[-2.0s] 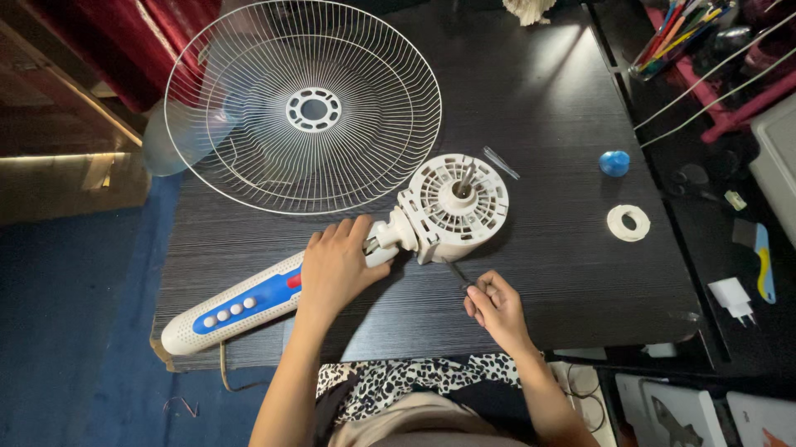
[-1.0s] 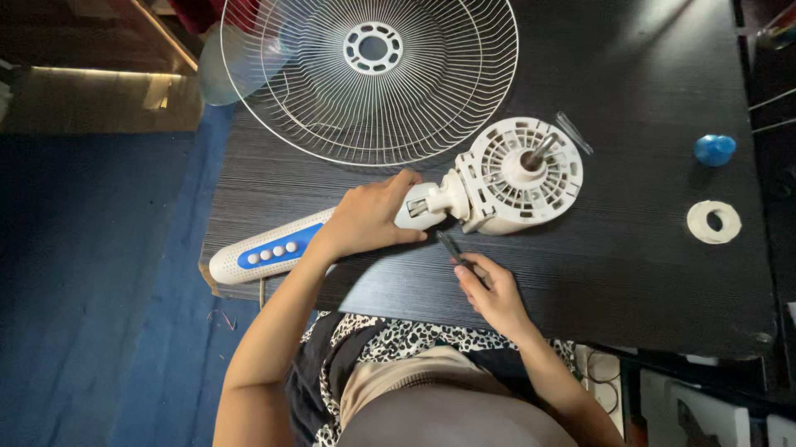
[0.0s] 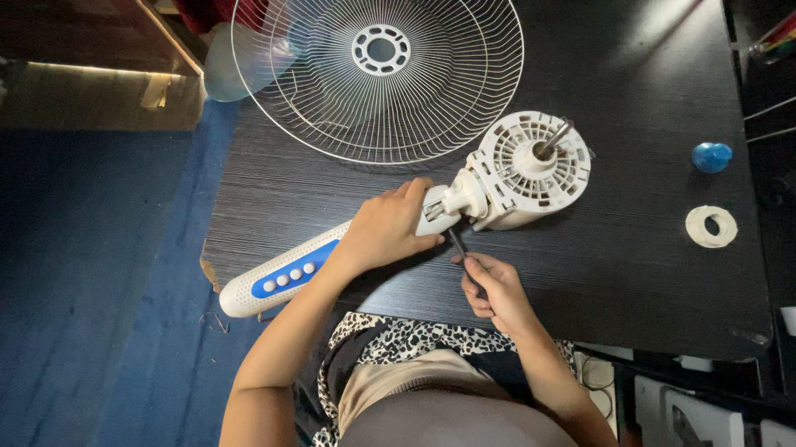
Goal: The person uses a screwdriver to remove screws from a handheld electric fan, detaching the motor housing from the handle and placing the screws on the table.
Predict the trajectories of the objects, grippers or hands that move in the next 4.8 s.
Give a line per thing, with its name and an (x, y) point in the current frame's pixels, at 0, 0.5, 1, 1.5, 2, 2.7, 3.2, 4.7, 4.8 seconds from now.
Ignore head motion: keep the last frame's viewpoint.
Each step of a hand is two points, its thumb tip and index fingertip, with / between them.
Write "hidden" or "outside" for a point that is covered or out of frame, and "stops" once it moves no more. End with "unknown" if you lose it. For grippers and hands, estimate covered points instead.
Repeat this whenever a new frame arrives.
right hand: (471, 262)/(454, 262) (483, 252)/(459, 263) (483, 253)/(457, 260) (460, 266)/(454, 253) (460, 266)/(452, 255) (457, 267)/(453, 254) (479, 256)/(452, 256) (491, 263)/(467, 257) (483, 269)/(463, 257)

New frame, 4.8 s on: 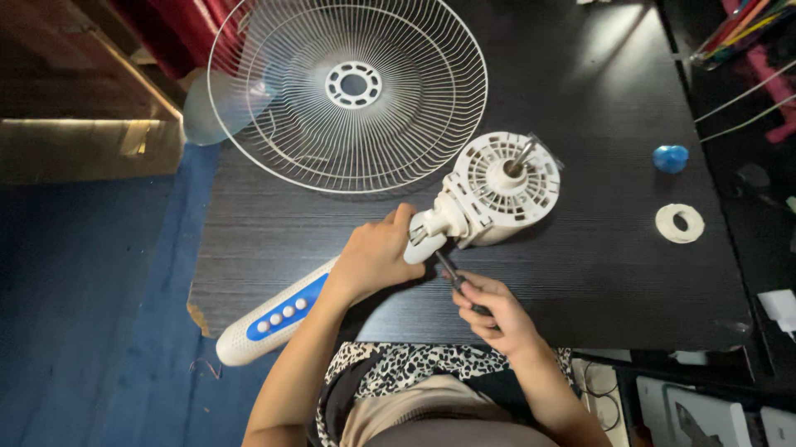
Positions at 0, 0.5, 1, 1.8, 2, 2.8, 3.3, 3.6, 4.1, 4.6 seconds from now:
white fan body with motor and blue control panel: (412, 242) (413, 244) (412, 242) (413, 248) (412, 246) (418, 251) (417, 255) stops
black screwdriver: (459, 282) (461, 294) (451, 273) (461, 294) (460, 288) (463, 287) (472, 287) (470, 291) (489, 289) (487, 292)
left hand: (421, 266)/(410, 220) (422, 265)/(409, 217) (419, 267)/(408, 219) (419, 268)/(408, 222) (420, 268)/(408, 221) (428, 271)/(411, 226) (441, 279)/(410, 227) (433, 276)/(410, 236) (436, 275)/(416, 235) (437, 274)/(421, 236)
right hand: (468, 287)/(448, 277) (463, 286)/(437, 275) (458, 286)/(453, 270) (468, 291)/(451, 271) (470, 294)/(452, 275) (463, 297)/(475, 272) (482, 298)/(474, 280) (478, 306)/(479, 288) (515, 305)/(505, 286) (504, 313)/(498, 291)

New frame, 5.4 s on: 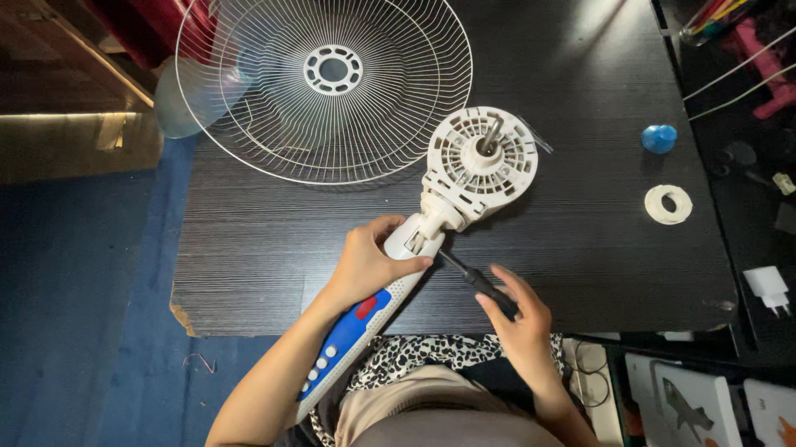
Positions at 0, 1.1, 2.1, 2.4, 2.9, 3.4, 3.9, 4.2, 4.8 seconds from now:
black screwdriver: (479, 282) (482, 269) (480, 275) (479, 275) (478, 273) (476, 278) (469, 274) stops
left hand: (426, 263)/(412, 223) (426, 263)/(405, 227) (424, 265)/(406, 226) (424, 264)/(405, 224) (426, 261)/(404, 222) (400, 225)/(405, 226) (387, 213)/(392, 217) (390, 209)/(395, 216) (379, 203)/(374, 205)
right hand: (480, 299)/(494, 269) (518, 281)/(510, 273) (517, 280)/(494, 276) (514, 280)/(492, 277) (493, 296)/(490, 276) (482, 300)/(485, 276) (477, 298)/(480, 274) stops

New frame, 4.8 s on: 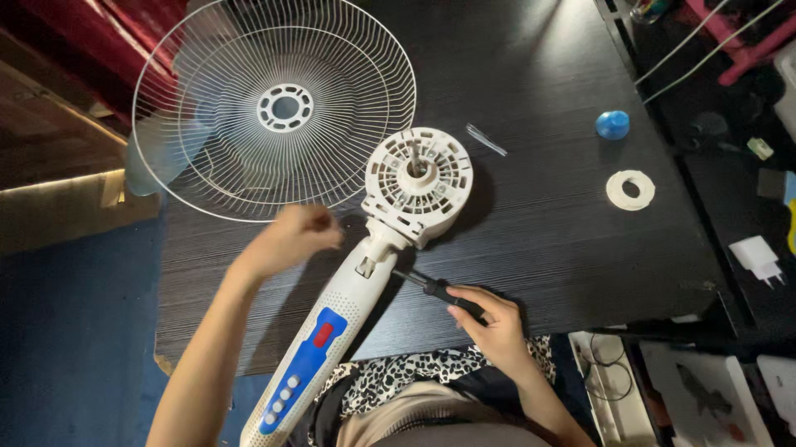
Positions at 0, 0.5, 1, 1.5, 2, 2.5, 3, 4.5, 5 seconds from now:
black screwdriver: (439, 291) (458, 300) (427, 283) (462, 298) (442, 293) (436, 301) (441, 300) (445, 294) (438, 281)
left hand: (340, 236)/(338, 237) (597, 234)/(575, 230) (607, 159)/(595, 154) (485, 234)/(456, 240) (382, 285)/(367, 254) (385, 285)/(365, 252) (386, 285)/(365, 251) (389, 282)/(382, 254) (387, 283)/(380, 257)
right hand: (450, 311)/(449, 288) (452, 305)/(453, 286) (458, 317)/(464, 310) (453, 306)/(453, 283) (448, 311)/(446, 292) (456, 313)/(440, 298) (447, 317)/(445, 297) (443, 300)/(448, 292) (409, 277)/(408, 273)

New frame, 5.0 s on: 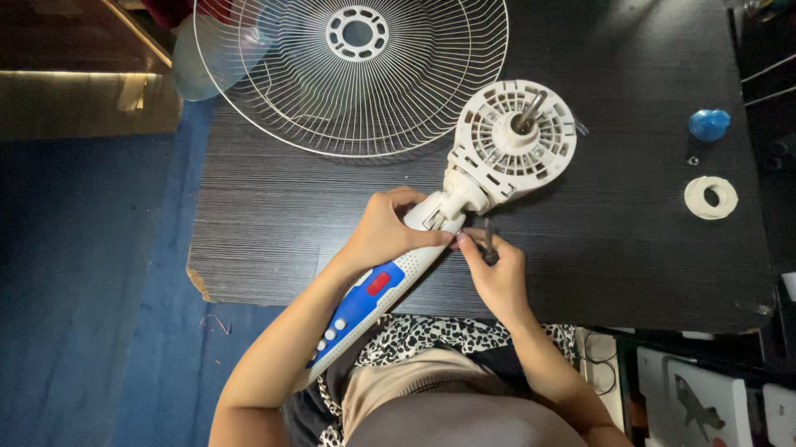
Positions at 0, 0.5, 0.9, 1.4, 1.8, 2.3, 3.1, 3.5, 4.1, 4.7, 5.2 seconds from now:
black screwdriver: (490, 248) (483, 224) (487, 220) (477, 223) (476, 234) (488, 256) (479, 266) (490, 267) (489, 268) (483, 272) (476, 277)
left hand: (445, 240)/(438, 212) (449, 228)/(440, 199) (448, 227)/(444, 195) (450, 227)/(441, 196) (449, 226)/(429, 199) (452, 231)/(428, 190) (473, 275)/(461, 264) (480, 247)/(482, 252) (470, 244)/(484, 242) (461, 244)/(475, 240) (461, 243)/(473, 242)
right hand: (461, 238)/(459, 234) (456, 230)/(463, 226) (464, 224)/(458, 226) (461, 225)/(469, 226) (460, 244)/(475, 231) (482, 277)/(485, 231) (485, 282)/(476, 262) (485, 282)/(497, 256) (505, 309)/(512, 282) (491, 314)/(505, 298) (498, 316)/(493, 296)

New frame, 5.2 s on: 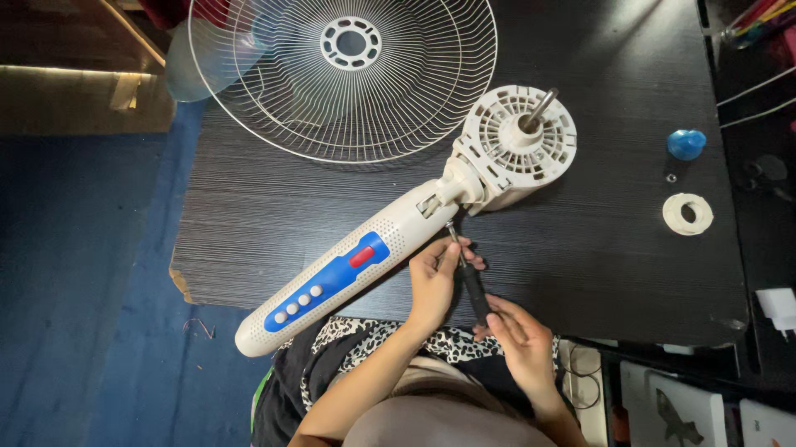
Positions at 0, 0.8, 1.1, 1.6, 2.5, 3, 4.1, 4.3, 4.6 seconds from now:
black screwdriver: (471, 278) (484, 275) (479, 277) (478, 276) (491, 275) (482, 270) (490, 275) stops
left hand: (458, 244)/(470, 243) (472, 248)/(476, 252) (463, 243)/(478, 244) (464, 244)/(475, 248) (472, 248)/(478, 242) (469, 249)/(482, 252) (490, 271)/(482, 261) (485, 270)/(491, 252) (494, 280)/(491, 249)
right hand: (491, 318)/(487, 299) (487, 317)/(501, 299) (508, 320)/(489, 294) (493, 322)/(503, 287) (498, 306)/(515, 289) (491, 304)/(495, 288) (495, 301)/(506, 290) (510, 311)/(517, 281) (501, 309)/(515, 294)

